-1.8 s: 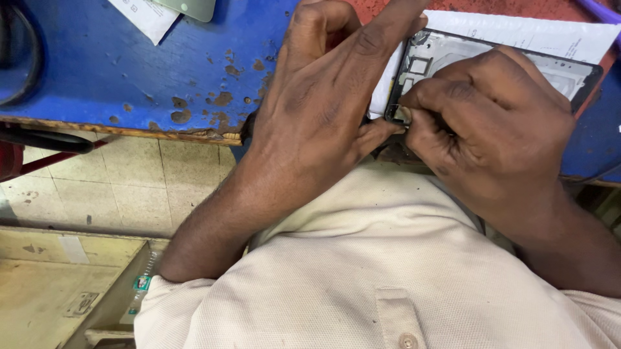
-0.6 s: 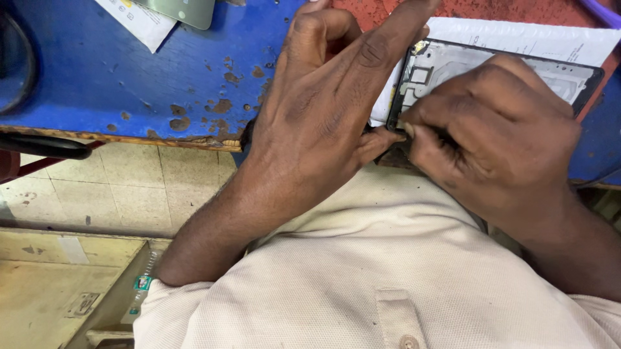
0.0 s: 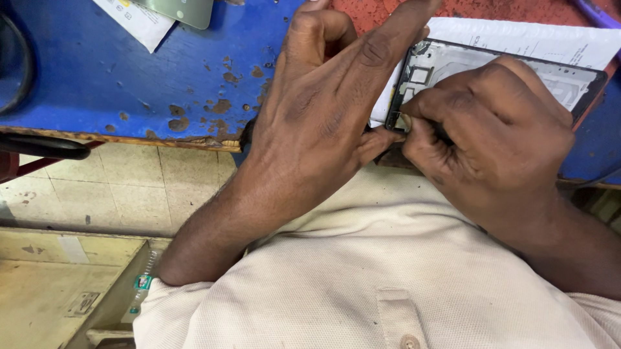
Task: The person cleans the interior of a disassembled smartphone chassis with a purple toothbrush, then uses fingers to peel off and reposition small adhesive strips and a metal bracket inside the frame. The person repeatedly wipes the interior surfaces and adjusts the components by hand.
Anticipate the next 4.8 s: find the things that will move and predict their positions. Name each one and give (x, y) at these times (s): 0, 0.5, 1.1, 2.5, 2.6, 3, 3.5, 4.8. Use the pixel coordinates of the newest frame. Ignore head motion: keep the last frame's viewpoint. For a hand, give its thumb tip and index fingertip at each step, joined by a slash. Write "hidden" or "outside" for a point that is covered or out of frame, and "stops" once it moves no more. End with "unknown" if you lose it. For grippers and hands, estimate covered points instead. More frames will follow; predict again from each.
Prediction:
small thin metal blade: (397, 112) (397, 119) (408, 84) (418, 49) (418, 49) (417, 52) (416, 57) hidden
left hand: (396, 141)/(410, 18) (394, 141)/(411, 15) (396, 138)/(411, 14) (392, 137)/(412, 12) (392, 137)/(413, 11) (403, 143)/(420, 24) (405, 150)/(415, 105) (407, 147)/(412, 108)
right hand: (413, 112)/(423, 106) (415, 118)/(419, 113) (447, 97)/(440, 86) (454, 69)/(446, 55) (454, 70)/(448, 56) (464, 65)/(460, 56) (443, 62)/(447, 63) (439, 55)/(447, 56)

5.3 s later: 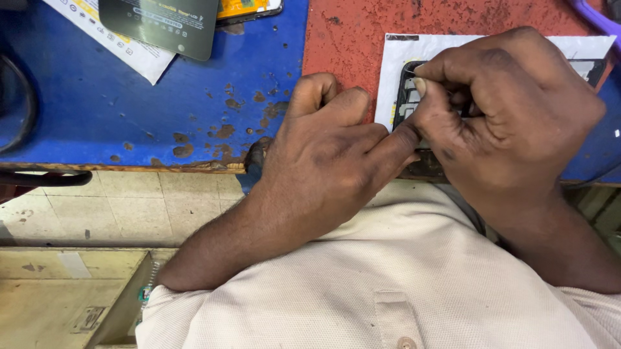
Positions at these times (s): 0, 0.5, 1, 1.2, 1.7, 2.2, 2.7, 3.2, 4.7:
small thin metal blade: (410, 72) (411, 70) (412, 69) (418, 63) (413, 69) hidden hidden hidden (412, 146)
left hand: (411, 163)/(403, 136) (408, 164)/(414, 125) (407, 165)/(405, 132) (412, 166)/(413, 128) (412, 162)/(405, 136) (405, 160)/(396, 147) (401, 171)/(412, 130) (411, 160)/(401, 59) (390, 152)/(397, 62)
right hand: (433, 76)/(441, 75) (441, 84)/(441, 73) (438, 79)/(442, 78) (445, 77)/(447, 73) (442, 87)/(442, 80) (432, 91)/(433, 83) (443, 82)/(436, 75) (429, 108)/(432, 99) (442, 145)/(439, 139)

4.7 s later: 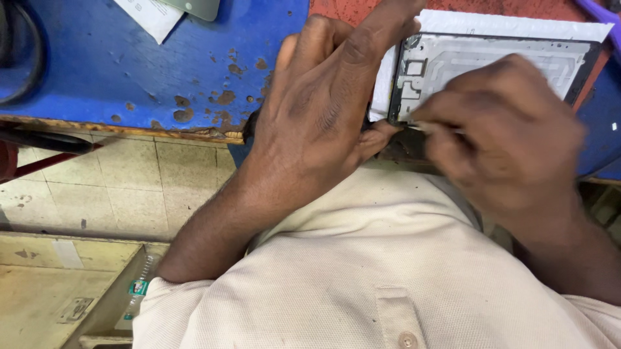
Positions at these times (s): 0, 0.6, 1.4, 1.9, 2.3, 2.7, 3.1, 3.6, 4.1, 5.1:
small thin metal blade: (409, 125) (497, 85) (496, 34) outside outside (492, 8) (490, 12) (487, 12) hidden hidden
left hand: (388, 132)/(396, 19) (437, 179)/(438, 116) (427, 188)/(463, 106) (422, 189)/(461, 107) (419, 187)/(457, 109) (420, 187)/(457, 108) (421, 186)/(456, 109) (422, 183)/(457, 107) (419, 184)/(454, 108) (426, 186)/(455, 108)
right hand: (440, 125)/(437, 116) (519, 98)/(522, 89) (521, 39)/(521, 27) (523, 36)/(522, 26) (526, 36)/(523, 26) (521, 39)/(517, 33) (520, 39)/(514, 36) (517, 47)/(507, 34) (537, 34)/(527, 31) (551, 14)/(529, 33)

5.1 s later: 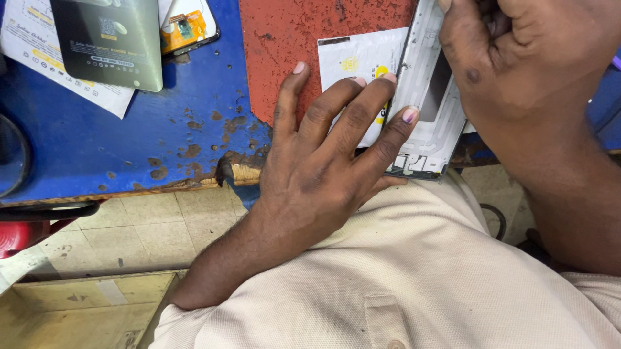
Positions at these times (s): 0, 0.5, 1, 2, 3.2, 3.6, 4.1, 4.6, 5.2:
small thin metal blade: hidden hidden (419, 24) (422, 13) (423, 11) (424, 12) (422, 12) (421, 14) (419, 21)
right hand: (485, 9)/(468, 31) (471, 17)/(453, 27) (460, 29)/(448, 32) (464, 23)/(454, 29) (463, 22)/(458, 23) stops

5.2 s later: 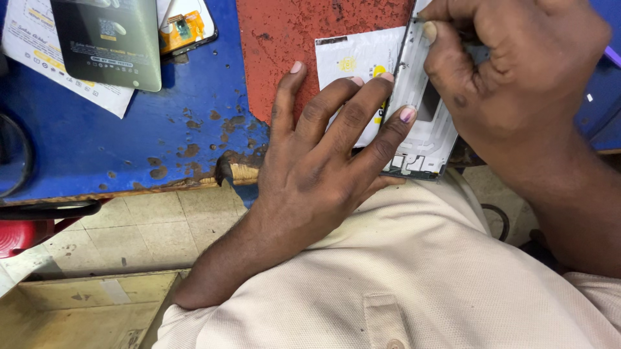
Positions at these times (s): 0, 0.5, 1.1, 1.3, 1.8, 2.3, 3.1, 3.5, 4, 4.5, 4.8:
small thin metal blade: (416, 20) (416, 24) (415, 28) (415, 26) (460, 43) hidden hidden hidden (439, 130) stops
right hand: (457, 22)/(455, 22) (456, 22)/(453, 23) (457, 24)/(454, 21) (456, 22)/(454, 19) (473, 50)/(474, 52) (441, 122)/(453, 123) (440, 128)/(450, 123) (443, 126)/(450, 123) (442, 119)/(461, 117) (443, 115)/(460, 116) (441, 113)/(457, 115)

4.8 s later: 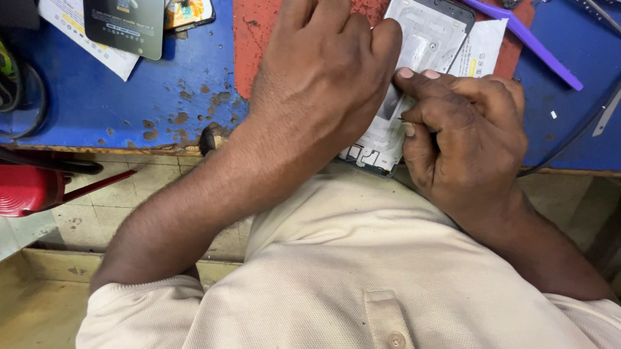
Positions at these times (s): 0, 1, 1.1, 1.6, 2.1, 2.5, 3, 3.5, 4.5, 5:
smartphone chassis with silver interior: (403, 82) (401, 83) (401, 83) (402, 84) (402, 84) (402, 82) (402, 81) (401, 81) (400, 75) (399, 68)
small thin metal blade: (400, 120) (401, 117) (401, 118) (401, 117) (421, 111) (410, 93) (397, 71) (384, 50) (387, 66) (395, 36)
left hand: (369, 61)/(358, 56) (290, 50)/(293, 33) (334, 70)/(324, 57) (358, 78)/(349, 82) (309, 94)/(309, 61) (368, 186)/(378, 102) (368, 188)/(380, 103) (368, 187)/(375, 103) (374, 176)/(347, 55) (374, 170)/(347, 42)
right hand: (406, 109)/(416, 110) (409, 109)/(416, 109) (409, 108)/(419, 108) (409, 107)/(417, 106) (424, 96)/(441, 97) (440, 46)/(454, 44) (426, 38)/(434, 37) (406, 64)/(408, 64) (425, 81)/(416, 73) (434, 68)/(424, 56)

